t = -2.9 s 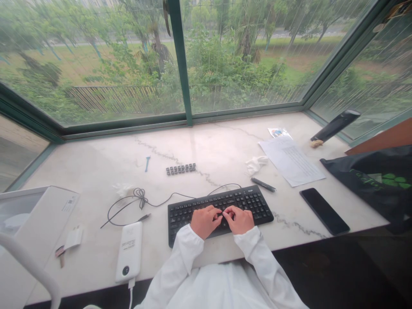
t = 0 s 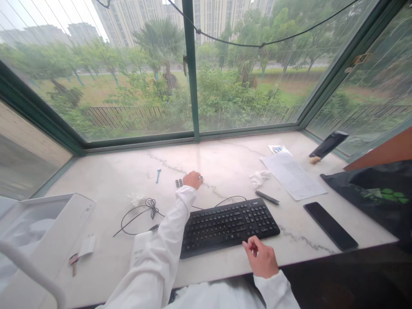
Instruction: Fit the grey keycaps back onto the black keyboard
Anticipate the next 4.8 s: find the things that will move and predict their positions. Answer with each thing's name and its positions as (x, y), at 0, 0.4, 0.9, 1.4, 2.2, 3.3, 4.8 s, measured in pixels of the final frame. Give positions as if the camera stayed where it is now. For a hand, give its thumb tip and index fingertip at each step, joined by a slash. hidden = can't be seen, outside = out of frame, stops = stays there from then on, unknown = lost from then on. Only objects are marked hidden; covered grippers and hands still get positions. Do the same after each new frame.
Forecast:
grey keycap: (202, 178) (207, 181) (216, 185) (220, 229) (230, 226) stops
left hand: (203, 180)/(200, 177) (204, 177)/(203, 175) (218, 187)/(217, 185) (221, 233)/(222, 230) (229, 228)/(225, 225) (226, 227)/(223, 225) (225, 228)/(224, 226)
right hand: (244, 242)/(250, 251) (256, 251)/(261, 262) (246, 250)/(251, 259) (238, 242)/(244, 249) (234, 225)/(235, 229) (234, 227)/(235, 231) (229, 223)/(232, 225)

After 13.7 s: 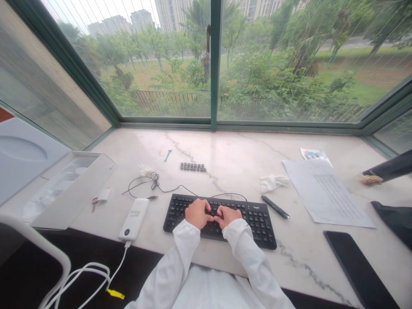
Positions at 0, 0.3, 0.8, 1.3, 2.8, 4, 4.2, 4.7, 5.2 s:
left hand: (212, 220)/(208, 212) (213, 220)/(210, 208) (212, 221)/(212, 209) (210, 219)/(210, 212) (210, 217)/(211, 216) (209, 220)/(212, 224) stops
right hand: (217, 218)/(221, 218) (217, 218)/(221, 218) (217, 218)/(220, 217) (218, 219)/(220, 218) (226, 219)/(224, 220) (222, 220)/(219, 223) (223, 220)/(220, 222) (222, 219)/(219, 220) (226, 220)/(223, 222)

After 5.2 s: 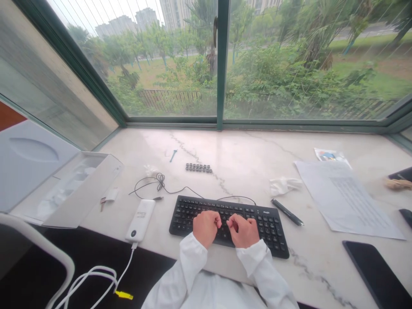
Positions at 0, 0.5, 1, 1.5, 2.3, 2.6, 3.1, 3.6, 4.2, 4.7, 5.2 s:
grey keycap: (208, 167) (208, 167) (208, 163) (215, 173) (216, 220) (217, 220) (217, 219) (216, 221) (216, 222) hidden hidden
left hand: (215, 222)/(219, 227) (211, 182)/(208, 179) (210, 166)/(210, 164) (215, 176)/(217, 173) (216, 223)/(215, 220) (216, 222)/(215, 219) (215, 222)/(216, 220) (215, 221)/(216, 220) (215, 218)/(214, 224) (211, 222)/(213, 224) (199, 218)/(199, 216)
right hand: (233, 224)/(231, 226) (233, 223)/(230, 227) (241, 231)/(237, 233) (236, 230)/(233, 232) (227, 229)/(224, 231) (228, 231)/(225, 232) (221, 219)/(223, 220) (220, 219)/(223, 221) (220, 220)/(223, 221) (227, 219)/(229, 222) (240, 225)/(244, 230)

